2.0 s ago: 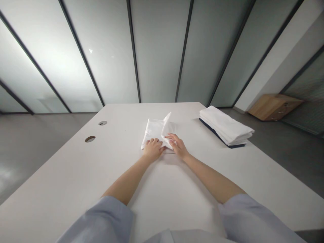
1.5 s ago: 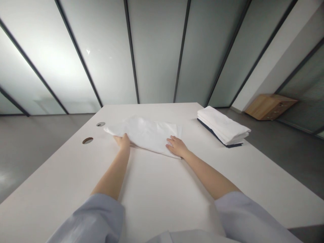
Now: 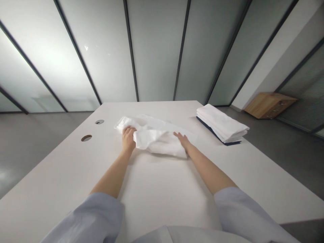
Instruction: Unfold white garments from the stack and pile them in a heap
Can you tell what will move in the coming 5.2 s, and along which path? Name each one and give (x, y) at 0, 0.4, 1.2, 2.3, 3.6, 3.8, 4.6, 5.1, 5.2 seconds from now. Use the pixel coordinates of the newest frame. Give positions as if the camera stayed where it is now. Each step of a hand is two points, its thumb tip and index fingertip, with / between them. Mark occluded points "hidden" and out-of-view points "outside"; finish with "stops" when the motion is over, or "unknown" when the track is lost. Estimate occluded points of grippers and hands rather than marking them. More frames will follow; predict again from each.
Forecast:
white garment: (153, 136) (159, 133) (162, 144) (87, 139) (82, 144) stops
white garment: (222, 119) (222, 119) (222, 119) (222, 119) (220, 119) (221, 119) (167, 131) stops
left hand: (136, 135)/(139, 132) (126, 129)/(131, 135) (164, 154)/(162, 134) (97, 131)/(85, 128) (150, 143)/(148, 137) (150, 143)/(149, 138) (151, 140)/(151, 133) (159, 149)/(157, 140) (159, 149)/(157, 140)
right hand: (174, 141)/(172, 137) (182, 135)/(185, 136) unknown

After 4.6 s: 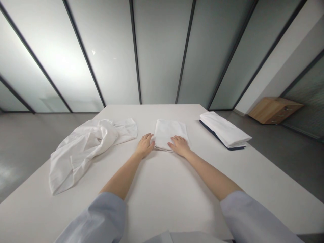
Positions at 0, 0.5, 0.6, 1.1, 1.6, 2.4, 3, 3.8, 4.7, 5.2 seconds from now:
white garment: (171, 134) (171, 134) (171, 134) (166, 136) (158, 135) (165, 141) (164, 143) (170, 143) (164, 139) (128, 141)
left hand: (154, 142)/(154, 135) (162, 152)/(161, 142) (162, 151)/(160, 142) (152, 141)/(151, 143) (135, 133)/(136, 131) (151, 142)/(149, 134) (152, 148)/(160, 144) (148, 139)/(148, 137) (152, 141)/(158, 129) unknown
right hand: (169, 144)/(170, 139) (166, 147)/(169, 141) (166, 147)/(168, 142) (186, 134)/(186, 139) (173, 144)/(173, 141) (186, 138)/(186, 135) (163, 148)/(158, 151) (190, 134)/(196, 133) (189, 133)/(187, 138) (187, 135)/(185, 139)

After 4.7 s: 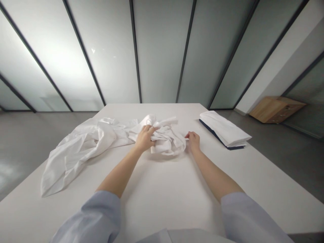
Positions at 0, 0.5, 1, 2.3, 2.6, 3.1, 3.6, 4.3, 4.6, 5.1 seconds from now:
white garment: (163, 138) (128, 140) (92, 142) stops
white garment: (225, 127) (225, 127) (225, 127) (215, 122) (176, 133) (170, 134) (167, 137) (167, 144) stops
right hand: (188, 132)/(186, 137) (187, 134)/(185, 139) (185, 135)/(184, 139) (215, 123)/(215, 121) (167, 145)/(166, 140) (165, 144)/(165, 143) (192, 130)/(189, 132) (181, 139)/(184, 136) (184, 137)/(187, 136) (168, 142)/(166, 141)

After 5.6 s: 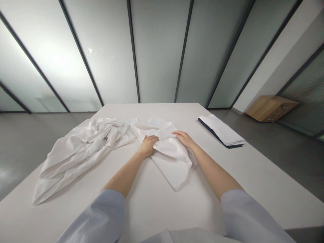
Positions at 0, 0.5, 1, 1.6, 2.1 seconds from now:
white garment: (167, 147) (167, 139) (168, 146) (168, 148) (104, 115)
left hand: (154, 146)/(160, 141) (136, 133)/(140, 132) (163, 147)/(160, 138) (160, 146)/(160, 143) (111, 113)/(104, 109)
right hand: (176, 134)/(170, 134) (190, 132)/(191, 135) unknown

